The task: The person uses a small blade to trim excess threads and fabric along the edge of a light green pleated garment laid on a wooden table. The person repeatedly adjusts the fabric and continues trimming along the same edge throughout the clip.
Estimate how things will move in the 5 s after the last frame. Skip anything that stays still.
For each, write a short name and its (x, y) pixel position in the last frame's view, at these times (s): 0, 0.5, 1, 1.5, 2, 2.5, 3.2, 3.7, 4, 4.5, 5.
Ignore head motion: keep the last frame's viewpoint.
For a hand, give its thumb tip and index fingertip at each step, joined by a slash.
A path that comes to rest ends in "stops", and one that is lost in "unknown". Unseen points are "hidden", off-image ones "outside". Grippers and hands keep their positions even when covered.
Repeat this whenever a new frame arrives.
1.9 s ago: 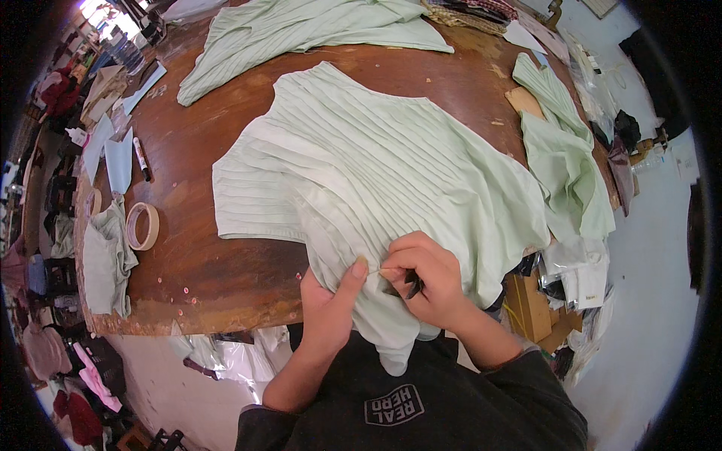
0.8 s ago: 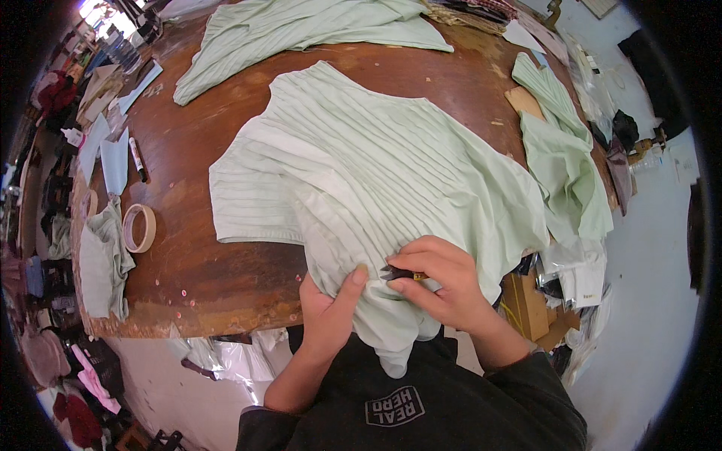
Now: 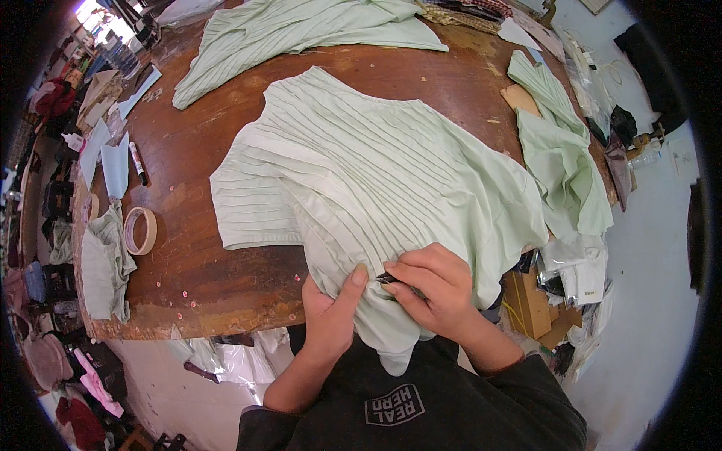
small black thread snips: (396, 280) (409, 297) (408, 304) (442, 265) (426, 293) (397, 324) (410, 318) (396, 270) (395, 274) (387, 276) (403, 305)
left hand: (361, 271)/(351, 243) (367, 271)/(355, 246) (372, 270)/(362, 248) (375, 273)/(363, 250) (365, 271)/(348, 243) (351, 263)/(334, 236) (357, 268)/(338, 239) (358, 266)/(343, 238) (359, 265)/(345, 237) unknown
right hand: (389, 287)/(390, 267) (384, 302)/(386, 270) (401, 285)/(391, 271) (414, 258)/(418, 258) (392, 289)/(402, 260) (385, 312)/(378, 294) (380, 329)/(388, 301) (391, 282)/(395, 254) (388, 285)/(393, 258) (390, 281)/(392, 268) (390, 294)/(384, 277)

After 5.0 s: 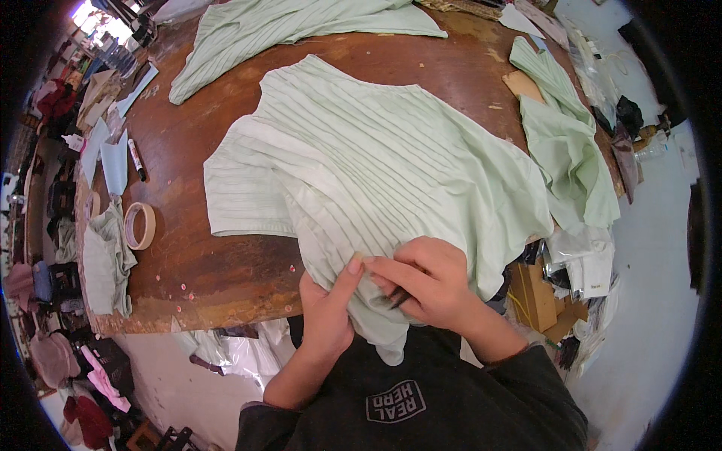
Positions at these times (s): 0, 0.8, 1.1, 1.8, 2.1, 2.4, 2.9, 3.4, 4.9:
small black thread snips: (399, 297) (407, 258) (395, 269) (393, 267) (413, 267) (390, 318) (406, 271) (384, 273) (381, 275)
left hand: (356, 261)/(347, 234) (356, 258)/(338, 230) (359, 257)/(343, 232) (363, 260)/(344, 232) (359, 258)/(343, 231) (347, 257)/(335, 230) (342, 256)/(321, 222) (337, 253)/(321, 225) (345, 258)/(322, 227)
right hand: (386, 285)/(378, 267) (393, 273)/(399, 241) (392, 275)/(399, 252) (394, 272)/(399, 256) (393, 277)/(403, 249) (378, 312)/(367, 285) (381, 280)/(386, 245) (373, 286)/(378, 260) (372, 283)/(378, 269)

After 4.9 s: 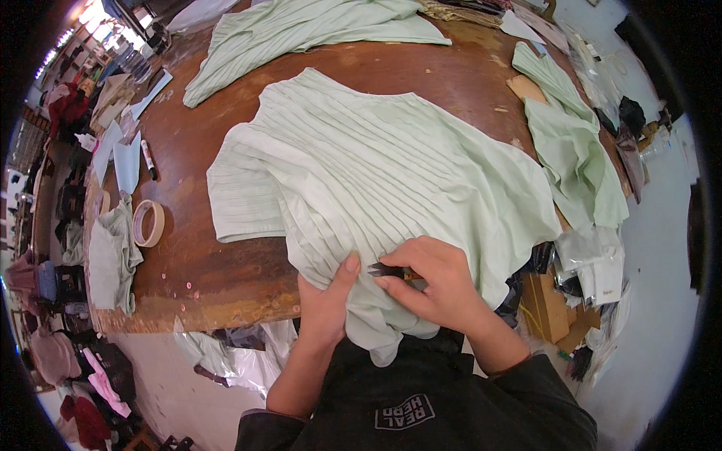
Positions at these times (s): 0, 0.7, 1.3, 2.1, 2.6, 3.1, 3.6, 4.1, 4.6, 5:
light green pleated blouse: (376, 194) (429, 217) (559, 328) (538, 384) (453, 112) (358, 168) (352, 179) stops
small black thread snips: (393, 272) (461, 288) (573, 392) (570, 420) (506, 248) (361, 246) (353, 269) (387, 238) (365, 246) (377, 246)
left hand: (355, 256)/(331, 226) (425, 260)/(397, 218) (576, 361)/(585, 325) (583, 377)/(590, 349) (376, 100)/(348, 77) (311, 223)/(296, 208) (325, 242)/(311, 228) (337, 243)/(319, 234) (342, 246)/(323, 240) (338, 248)/(323, 234)
right hand: (383, 280)/(389, 265) (455, 297)/(466, 283) (566, 381)/(592, 378) (570, 408)/(591, 409) (459, 255)/(599, 158) (340, 251)/(337, 227) (357, 256)/(347, 241) (370, 254)/(375, 224) (375, 255)/(365, 233) (373, 257)/(364, 230)

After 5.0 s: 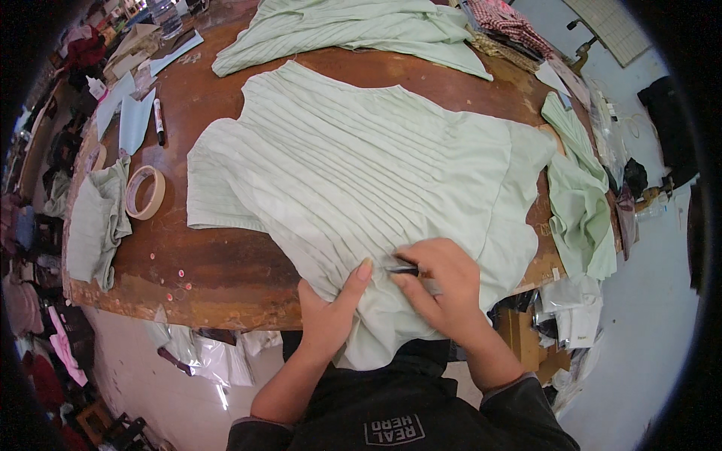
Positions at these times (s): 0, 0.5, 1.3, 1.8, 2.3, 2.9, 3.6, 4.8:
light green pleated blouse: (378, 192) (359, 199) (359, 199) (359, 199) (359, 199) (359, 199) (359, 199) (371, 212)
small black thread snips: (406, 268) (388, 307) (393, 297) (392, 298) (391, 300) (391, 299) (397, 308) (411, 282)
left hand: (365, 263)/(344, 244) (187, 296)/(179, 271) (225, 271)/(214, 255) (173, 260)/(176, 262) (210, 261)/(206, 265) (342, 275)/(328, 218) (320, 286)/(304, 250) (350, 277)/(354, 255)
right hand: (397, 278)/(398, 251) (381, 311)/(371, 284) (379, 297)/(383, 274) (378, 296)/(383, 275) (377, 300)/(382, 276) (381, 298)/(384, 278) (384, 310)/(388, 285) (378, 285)/(389, 280)

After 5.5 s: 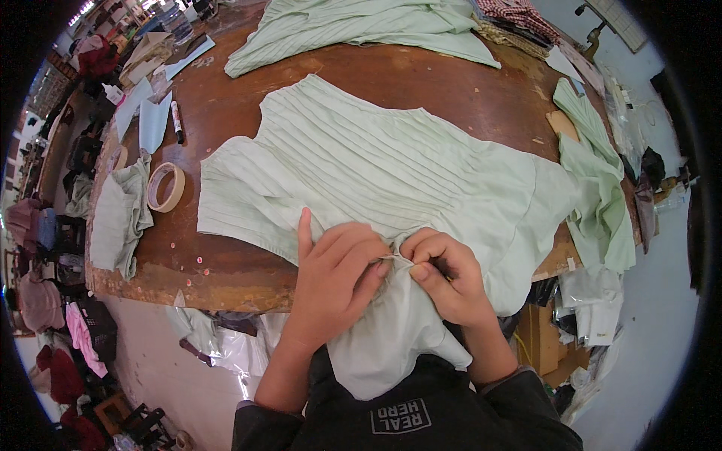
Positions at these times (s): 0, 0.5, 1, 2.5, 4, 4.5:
small black thread snips: (443, 268) (444, 271) (430, 270) (435, 311) (440, 271) (423, 280)
left hand: (382, 265)/(381, 256) (380, 271)/(380, 266) (385, 270)/(385, 263) (378, 296)/(376, 292) (380, 275)/(388, 283) (380, 271)/(386, 282)
right hand: (405, 270)/(413, 265) (409, 270)/(407, 261) (418, 282)/(427, 254) (408, 295)/(417, 290) (410, 287)/(421, 255) (418, 292)/(425, 265)

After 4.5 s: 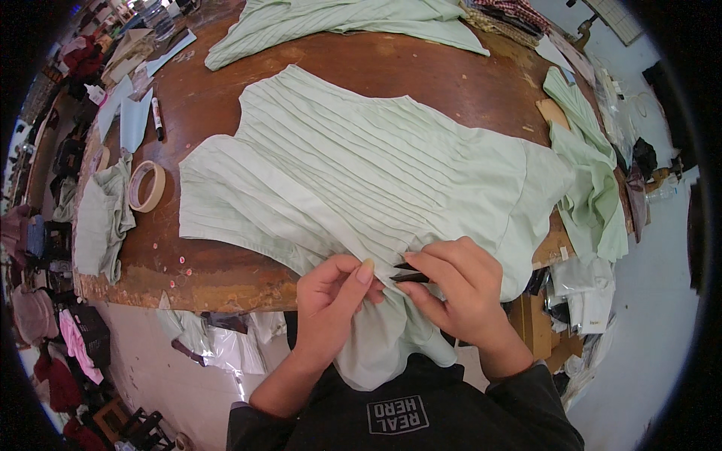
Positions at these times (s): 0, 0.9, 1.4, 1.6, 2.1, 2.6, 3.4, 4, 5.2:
small black thread snips: (412, 274) (392, 281) (432, 278) (394, 323) (380, 344) (411, 308) (432, 263) (400, 267) (411, 289)
left hand: (365, 265)/(372, 277) (365, 266)/(376, 279) (362, 268)/(373, 279) (360, 265)/(366, 261) (372, 265)/(373, 270) (348, 253)/(347, 255) (361, 261)/(351, 261) (362, 261)/(352, 263) (373, 266)/(344, 248)
right hand: (406, 286)/(413, 258) (398, 288)/(400, 268) (396, 296)/(408, 265) (386, 313)/(382, 295) (378, 327)/(371, 316) (383, 308)/(384, 280) (407, 269)/(414, 247) (391, 277)/(393, 258) (397, 271)/(395, 257)

